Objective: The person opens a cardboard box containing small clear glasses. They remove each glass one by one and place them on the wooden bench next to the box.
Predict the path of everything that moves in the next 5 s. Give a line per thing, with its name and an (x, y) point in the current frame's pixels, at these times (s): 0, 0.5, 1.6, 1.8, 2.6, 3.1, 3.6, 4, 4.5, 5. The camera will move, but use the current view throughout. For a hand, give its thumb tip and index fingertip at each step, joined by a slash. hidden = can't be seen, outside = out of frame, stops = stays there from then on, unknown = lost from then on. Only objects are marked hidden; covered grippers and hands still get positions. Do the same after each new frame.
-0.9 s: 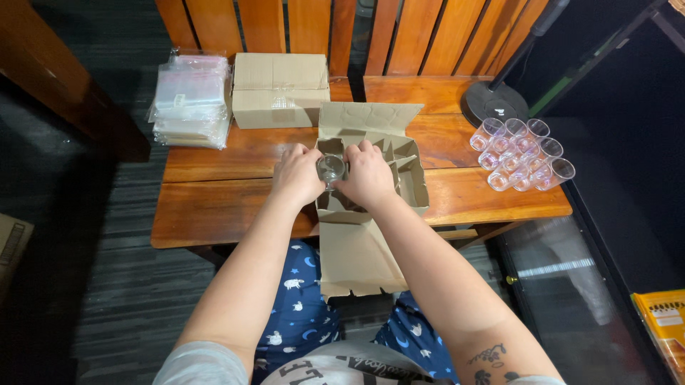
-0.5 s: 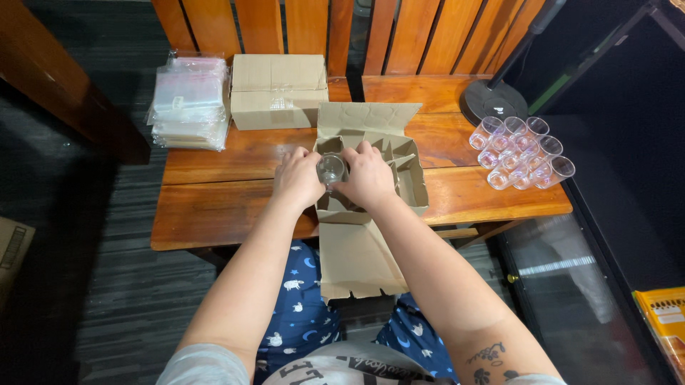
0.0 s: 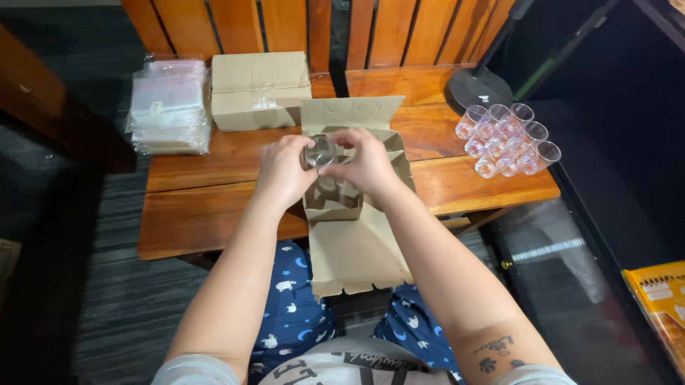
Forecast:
small clear glass: (319, 154) (433, 130) (467, 148) (468, 148) (467, 155) stops
open cardboard box with dividers: (355, 182) (355, 182) (355, 182) (355, 182) (355, 182) (355, 179) (354, 167) stops
left hand: (319, 172)/(315, 146) (426, 149)/(423, 116) (467, 159)/(462, 142) (471, 159)/(464, 143) (341, 159)/(332, 140) (328, 243)/(323, 210) (344, 198)/(326, 166) (348, 189)/(330, 166) (360, 187)/(341, 168) (357, 180)/(344, 181)
right hand: (322, 174)/(333, 141) (423, 145)/(451, 119) (466, 155)/(481, 153) (469, 154)/(481, 153) (429, 253)/(423, 223) (405, 253)/(412, 243) (404, 191)/(410, 175) (406, 188)/(413, 175) (404, 187)/(407, 177) (382, 175)/(383, 174)

